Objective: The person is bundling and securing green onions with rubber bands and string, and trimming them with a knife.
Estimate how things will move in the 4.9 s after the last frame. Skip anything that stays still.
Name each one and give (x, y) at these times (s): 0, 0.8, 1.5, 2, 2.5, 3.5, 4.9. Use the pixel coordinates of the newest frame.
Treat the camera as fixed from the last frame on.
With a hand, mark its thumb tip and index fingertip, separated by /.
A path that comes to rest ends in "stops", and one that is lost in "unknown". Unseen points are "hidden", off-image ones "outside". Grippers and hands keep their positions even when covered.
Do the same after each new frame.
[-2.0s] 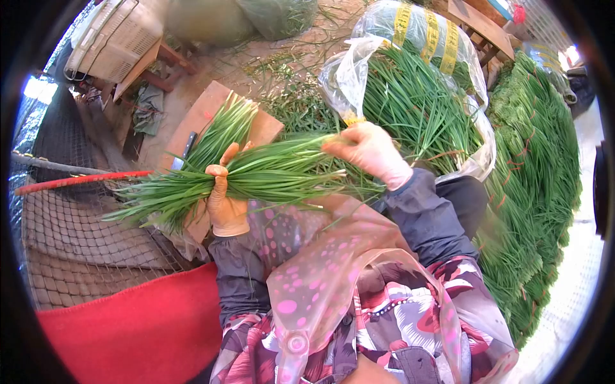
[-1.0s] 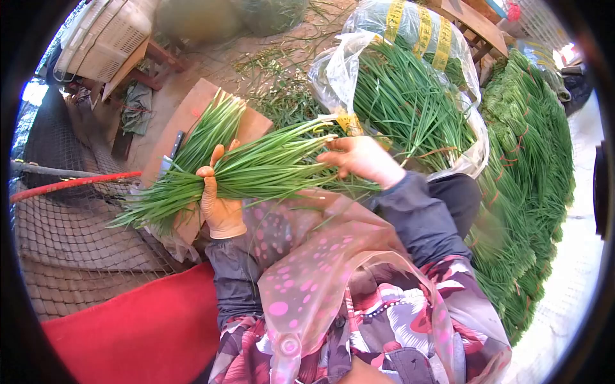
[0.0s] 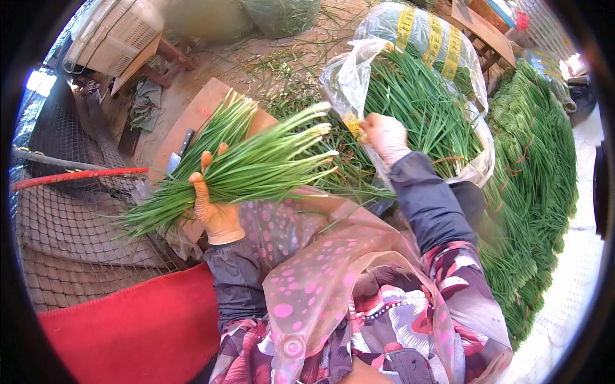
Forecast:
bunch of green onions: (235, 173) (233, 160) (252, 151) (321, 128) (307, 136) (273, 132) (205, 150)
left hand: (192, 179)/(192, 169) (188, 180)/(188, 157) (243, 139)/(261, 130) (320, 165)/(347, 155) (331, 155)/(342, 125) (306, 147)/(303, 131) (215, 133)/(204, 119)
right hand: (365, 135)/(376, 139) (346, 128)/(341, 139) (333, 176)/(322, 141) (347, 194)/(340, 189) (352, 127)/(343, 96) (351, 91)/(352, 60) (242, 101)/(223, 83)

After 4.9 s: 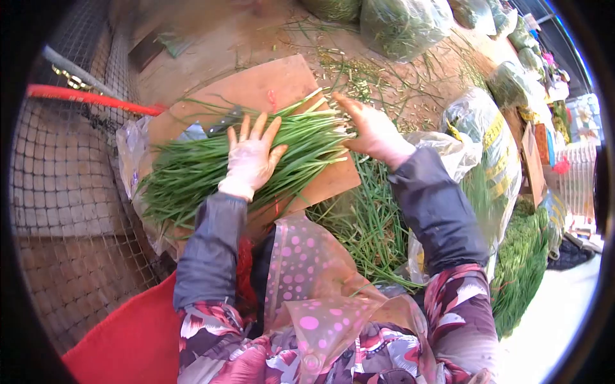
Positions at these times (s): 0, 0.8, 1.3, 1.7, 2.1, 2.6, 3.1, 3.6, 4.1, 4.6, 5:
bunch of green onions: hidden hidden hidden hidden hidden hidden hidden (475, 256) (499, 247) (517, 258) (506, 251)
left hand: (281, 148)/(276, 118) (277, 146)/(273, 134) (284, 156)/(273, 132) (285, 154)/(280, 129) (284, 157)/(288, 134) (275, 153)/(281, 130) (439, 262)/(454, 251) (451, 272)/(441, 268) (454, 271)/(441, 264) (457, 274)/(465, 260) (492, 294)/(491, 264)
right hand: (345, 135)/(338, 95) (341, 126)/(338, 131) (319, 140)/(329, 134) (333, 219)/(331, 225) (312, 131)/(326, 129) (396, 249)/(395, 223) (443, 273)/(445, 282) (462, 281)/(483, 275) (487, 283)/(488, 273) (510, 289)/(511, 276) (468, 326)/(466, 304)

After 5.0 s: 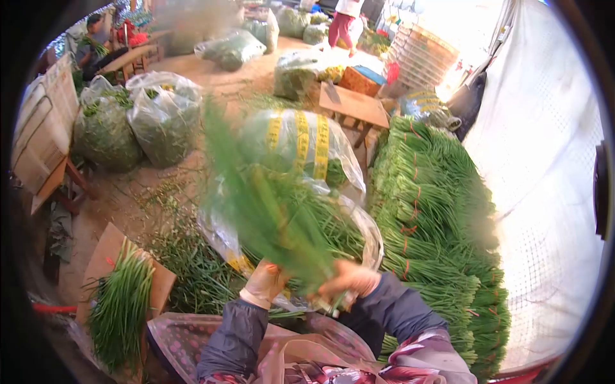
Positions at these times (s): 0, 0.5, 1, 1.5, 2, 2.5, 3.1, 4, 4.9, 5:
bunch of green onions: (274, 221) (264, 262) (331, 237) (320, 229) (222, 267) (100, 270) (208, 269) (241, 319) (194, 321) (176, 320)
left hand: (265, 268)/(284, 241) (238, 277)/(237, 269) (241, 286)/(242, 270) (225, 279)/(230, 272) (203, 248)/(218, 239) (86, 258)/(88, 236) (239, 303)/(223, 280) (236, 313)/(247, 294) (220, 359)/(217, 349) (207, 364)/(200, 349)
right hand: (313, 303)/(300, 288) (298, 297)/(296, 288) (351, 274)/(335, 257) (314, 276)/(309, 259) (248, 300)/(241, 263) (245, 312)/(241, 312) (216, 322)/(208, 270) (262, 336)/(251, 326) (230, 299)/(224, 292) (245, 281)/(240, 274)

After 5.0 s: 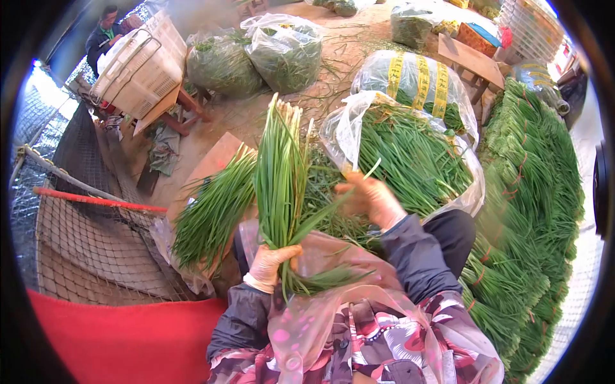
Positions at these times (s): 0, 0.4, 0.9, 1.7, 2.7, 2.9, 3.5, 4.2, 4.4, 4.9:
bunch of green onions: (282, 197) (287, 206) (291, 236) (280, 238) (281, 257) (277, 257) (285, 265) (289, 262) (279, 257) (282, 245)
left hand: (295, 247)/(295, 232) (291, 264)/(290, 248) (289, 282)/(289, 261) (277, 296)/(275, 273) (247, 290)/(252, 264) (239, 288)/(246, 263) (252, 284)/(260, 265) (258, 283)/(258, 262) (260, 296)/(260, 277) (287, 290)/(282, 265)
right hand: (361, 172)/(355, 171) (299, 191)/(299, 162) (317, 219)/(314, 219) (328, 194)/(322, 193) (354, 176)/(349, 177) (339, 210)/(343, 196) (334, 225)/(330, 225) (336, 222)/(332, 226) (375, 160)/(371, 166) (299, 228)/(300, 233)

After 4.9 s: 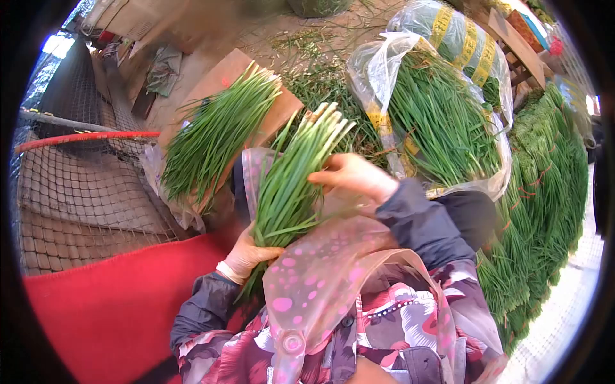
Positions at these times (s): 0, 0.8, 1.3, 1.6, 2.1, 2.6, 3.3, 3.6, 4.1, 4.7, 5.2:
bunch of green onions: (286, 192) (287, 199) (286, 206) (293, 205) (286, 198) (291, 194) (293, 199) (285, 197) (268, 184) (268, 173) (265, 174)
left hand: (287, 250)/(283, 216) (262, 241)/(253, 210) (267, 249)/(254, 220) (274, 248)/(266, 215) (275, 247)/(269, 217) (282, 243)/(271, 215) (283, 244)/(271, 214) (273, 251)/(271, 219) (261, 250)/(267, 231) (257, 241)/(269, 231) (260, 237)/(272, 228)
right hand: (312, 175)/(310, 179) (330, 172)/(328, 157) (386, 129)/(387, 125) (306, 159)/(310, 157) (400, 122)/(407, 94) (321, 162)/(324, 161) (326, 153)/(325, 162) (392, 88)/(380, 95) (317, 158)/(324, 129) (376, 112)/(364, 92) (330, 176)/(327, 194)

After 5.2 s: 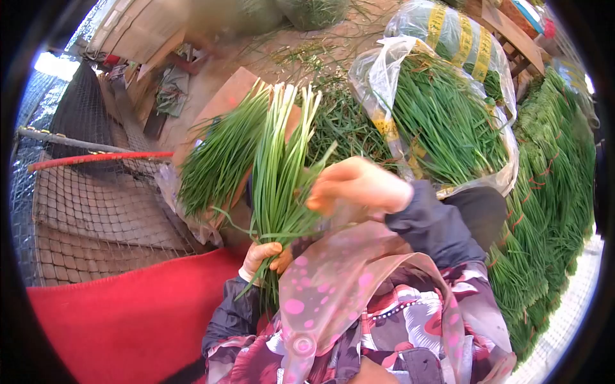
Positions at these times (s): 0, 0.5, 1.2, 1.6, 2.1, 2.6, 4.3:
bunch of green onions: (279, 184) (285, 176) (275, 188) (256, 176) (337, 146) (334, 160) (294, 175)
left hand: (277, 244)/(288, 236) (282, 245)/(294, 229) (268, 256)/(280, 234) (257, 250)/(263, 232) (326, 227)/(307, 175) (350, 224)/(350, 205) (305, 225)/(300, 199)
right hand: (339, 181)/(338, 199) (304, 199)/(308, 205) (322, 158)/(314, 153) (363, 194)/(363, 171) (340, 156)/(320, 145) (348, 179)/(333, 155) (375, 120)/(370, 114)

